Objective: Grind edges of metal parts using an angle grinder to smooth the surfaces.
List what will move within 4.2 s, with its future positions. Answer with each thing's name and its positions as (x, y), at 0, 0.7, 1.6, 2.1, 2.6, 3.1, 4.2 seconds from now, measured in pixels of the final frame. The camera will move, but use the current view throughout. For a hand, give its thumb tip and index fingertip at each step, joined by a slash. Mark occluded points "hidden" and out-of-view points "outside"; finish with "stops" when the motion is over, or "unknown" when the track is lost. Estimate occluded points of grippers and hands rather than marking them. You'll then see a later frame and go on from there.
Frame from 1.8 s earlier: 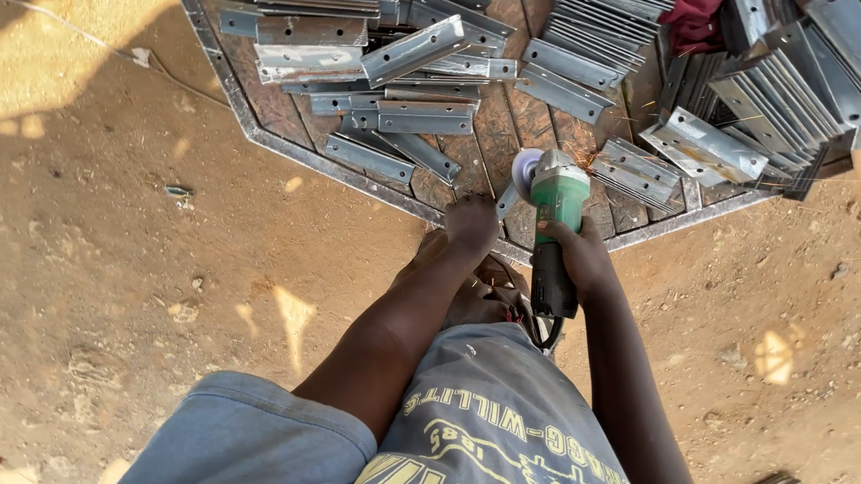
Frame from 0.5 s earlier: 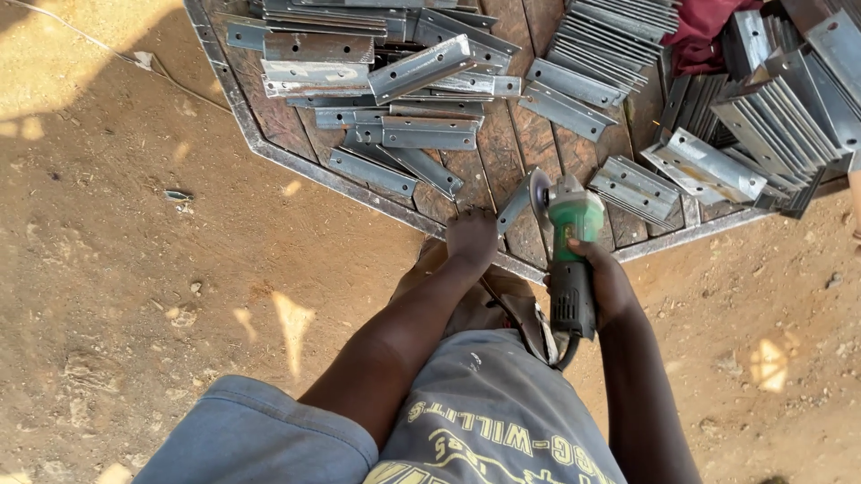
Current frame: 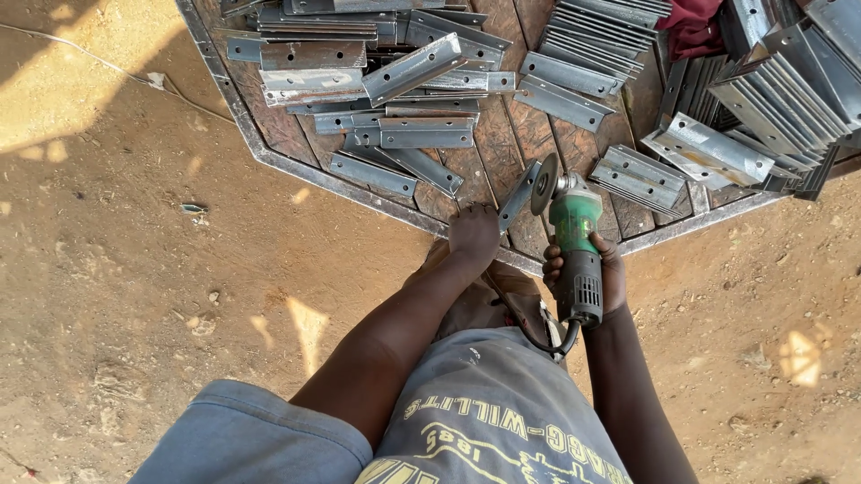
green angle grinder: (576, 239) (605, 261) (577, 263) (581, 277) (606, 297) (598, 295) (593, 273)
steel angle bracket with holes: (518, 196) (514, 190) (519, 197) (522, 203) (519, 206) (520, 209) (521, 215)
left hand: (486, 220)/(485, 220) (484, 212)/(478, 210) (485, 217)/(482, 209) (486, 219)/(486, 210) (493, 220)/(489, 205) (496, 229)/(490, 203) (495, 224)/(494, 210)
right hand: (591, 237)/(552, 237) (593, 264)/(597, 261) (552, 272)/(590, 269) (557, 291)/(592, 283) (582, 296)/(602, 301) (577, 296)/(597, 297) (573, 276)/(599, 278)

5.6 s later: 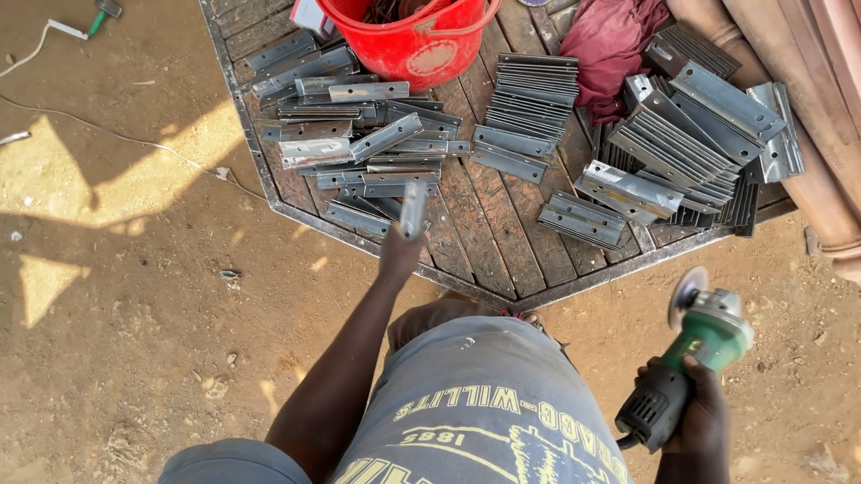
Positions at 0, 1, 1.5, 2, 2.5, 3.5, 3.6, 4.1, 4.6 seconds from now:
green angle grinder: (689, 360) outside (676, 444) (667, 384) (626, 356) (525, 307) (524, 305) (543, 318) (558, 326)
steel angle bracket with holes: (413, 211) (373, 191) stops
steel angle bracket with holes: (509, 163) (510, 175) (479, 248) (474, 273) (481, 273) (472, 263) (473, 261) (477, 262) (472, 253)
left hand: (429, 235)/(409, 229) (511, 177)/(517, 160) (479, 234)/(474, 236) (476, 288)/(460, 280) (465, 279)/(458, 276) (443, 267)/(445, 266) (447, 263)/(448, 262) (454, 259)/(453, 255) (459, 226)/(457, 226)
right hand: (688, 362)/(657, 361) outside (705, 458)/(678, 421) (692, 382)/(654, 362) (629, 344)/(606, 346) (512, 313)/(530, 305) (505, 310)/(531, 303) (512, 324)/(537, 324) (530, 336)/(554, 332)

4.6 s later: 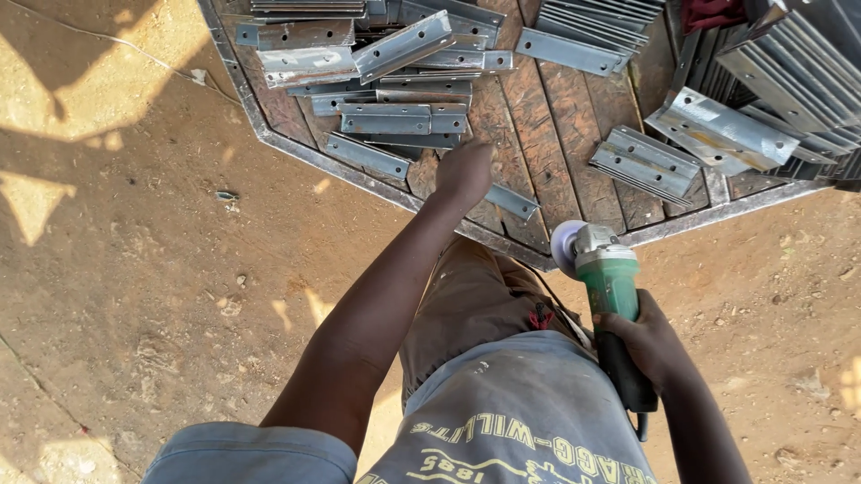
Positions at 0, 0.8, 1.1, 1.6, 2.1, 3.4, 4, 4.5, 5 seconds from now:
green angle grinder: (612, 307) (634, 296) (608, 281) (576, 265) (559, 261) (608, 286) (608, 281) (553, 241) (525, 220)
steel angle bracket with holes: (506, 199) (508, 174) (494, 194) (495, 190) (494, 187) (496, 204) (498, 196) (502, 195) (500, 209)
left hand: (493, 167)/(490, 167) (488, 159)/(449, 156) (475, 165)/(471, 171) (472, 164)/(469, 172) (476, 165)/(472, 174) (469, 195)/(454, 181) (486, 229)/(476, 212) (490, 221)/(482, 226) (486, 225)/(485, 227)
right hand: (578, 319)/(603, 308) (601, 317)/(620, 303) (588, 310)/(624, 283) (570, 302)/(595, 269) (562, 298)/(583, 264) (583, 311)/(619, 292) (578, 301)/(609, 291) (521, 242)/(544, 233) (486, 216)/(519, 210)

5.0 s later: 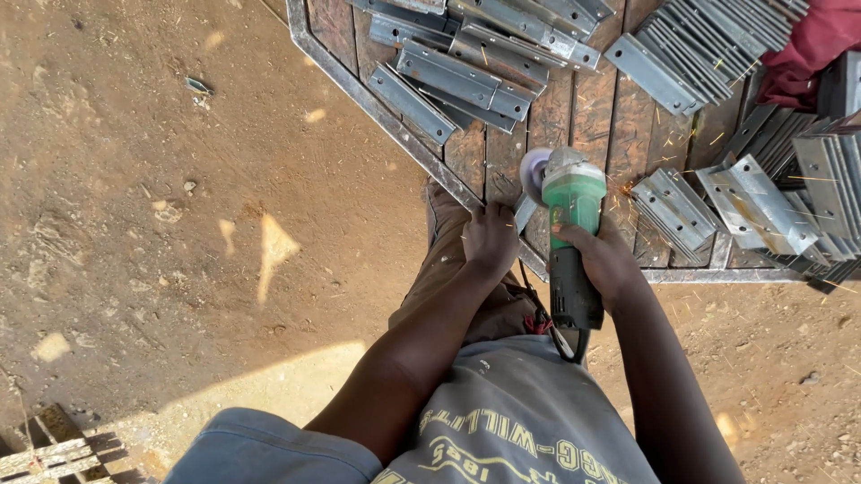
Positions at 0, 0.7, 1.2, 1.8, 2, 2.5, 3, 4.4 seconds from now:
green angle grinder: (573, 235) (597, 255) (593, 252) (602, 270) (626, 277) (636, 275) (624, 258) (599, 263)
steel angle bracket with holes: (525, 211) (529, 200) (528, 202) (536, 203) (538, 194) (543, 193) (547, 195) (523, 192)
right hand: (542, 221)/(563, 223) (597, 246)/(578, 258) (613, 250)/(563, 246) (619, 267)/(580, 273) (630, 282)/(607, 278) (605, 274)/(626, 269) (598, 262)/(638, 250) (586, 259)/(588, 249)

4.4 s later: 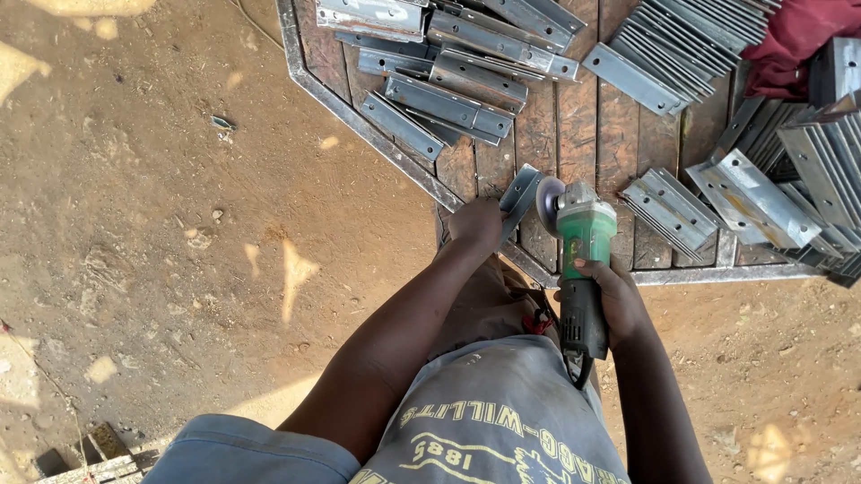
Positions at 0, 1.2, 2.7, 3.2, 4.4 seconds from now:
green angle grinder: (584, 265) (587, 255) (592, 263) (601, 276) (632, 327)
steel angle bracket with holes: (517, 200) (513, 202) (521, 201) (529, 203) (535, 224)
left hand: (494, 221)/(490, 222) (500, 215)/(488, 218) (505, 216)/(491, 219) (510, 219)/(499, 223) (540, 202)/(554, 182)
right hand: (568, 261)/(575, 251) (570, 250)/(587, 252) (602, 258)/(569, 255) (577, 274)/(592, 267) (617, 331)/(632, 334)

